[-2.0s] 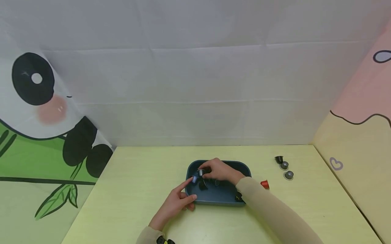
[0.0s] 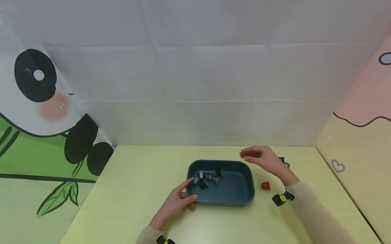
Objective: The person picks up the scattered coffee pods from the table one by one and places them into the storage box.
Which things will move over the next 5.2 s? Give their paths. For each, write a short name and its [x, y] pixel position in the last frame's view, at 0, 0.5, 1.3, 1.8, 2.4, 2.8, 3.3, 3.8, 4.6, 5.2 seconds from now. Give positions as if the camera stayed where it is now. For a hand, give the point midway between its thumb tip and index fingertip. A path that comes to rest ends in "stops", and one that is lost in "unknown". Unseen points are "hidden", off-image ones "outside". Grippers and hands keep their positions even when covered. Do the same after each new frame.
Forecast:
red coffee pod: [266, 186] [266, 186] [265, 185] [266, 186] [267, 185] [268, 180] [266, 175] [255, 168] [229, 155] [217, 151]
right hand: [236, 156] [252, 166] [258, 180] [260, 184] [261, 183] [262, 180] [260, 174] [250, 167] [224, 154] [212, 150]

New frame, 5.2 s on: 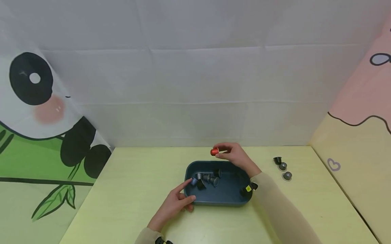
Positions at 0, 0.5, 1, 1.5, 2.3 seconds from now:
red coffee pod: [214, 152] [208, 166] [206, 178] [208, 179] [210, 181]
right hand: [209, 151] [202, 165] [200, 177] [200, 176] [211, 163]

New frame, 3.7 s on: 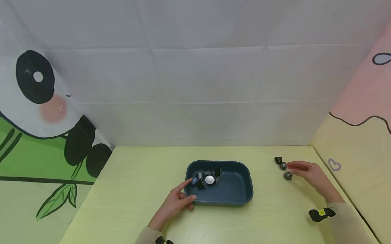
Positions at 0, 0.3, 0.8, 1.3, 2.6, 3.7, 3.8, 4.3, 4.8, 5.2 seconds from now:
gray coffee pod: [288, 176] [288, 176] [287, 176] [286, 176] [281, 169] [247, 169] [244, 166] [229, 152] [222, 149] [218, 152]
right hand: [282, 166] [285, 170] [280, 173] [279, 175] [275, 169] [242, 167] [239, 165] [224, 152] [217, 148] [213, 151]

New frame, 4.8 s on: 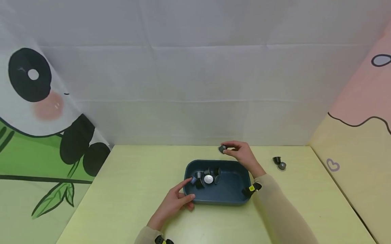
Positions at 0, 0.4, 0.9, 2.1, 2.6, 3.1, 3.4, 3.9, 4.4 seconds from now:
gray coffee pod: [222, 149] [218, 152] [210, 168] [210, 180] [219, 197] stops
right hand: [217, 148] [212, 151] [205, 166] [205, 175] [206, 177] [211, 165] [221, 158] [244, 148] [265, 146]

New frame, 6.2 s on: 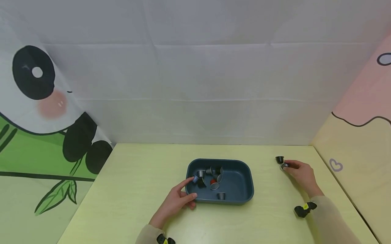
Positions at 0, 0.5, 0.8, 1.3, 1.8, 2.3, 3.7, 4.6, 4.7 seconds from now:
gray coffee pod: [284, 166] [285, 164] [282, 161] [275, 157] [260, 157] [244, 154] [214, 157] [207, 176] [207, 176]
right hand: [277, 164] [278, 161] [276, 159] [268, 155] [253, 156] [237, 153] [209, 156] [203, 173] [203, 173]

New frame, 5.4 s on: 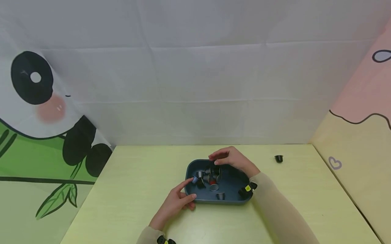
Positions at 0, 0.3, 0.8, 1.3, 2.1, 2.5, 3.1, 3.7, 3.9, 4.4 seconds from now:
black coffee pod: [279, 159] [279, 159] [279, 159] [279, 159] [279, 159] [281, 161] [282, 160] [276, 153] [272, 151] [256, 149]
right hand: [207, 159] [215, 151] [236, 146] [260, 146] [273, 156] [271, 160] [272, 159] [267, 152] [263, 151] [247, 150]

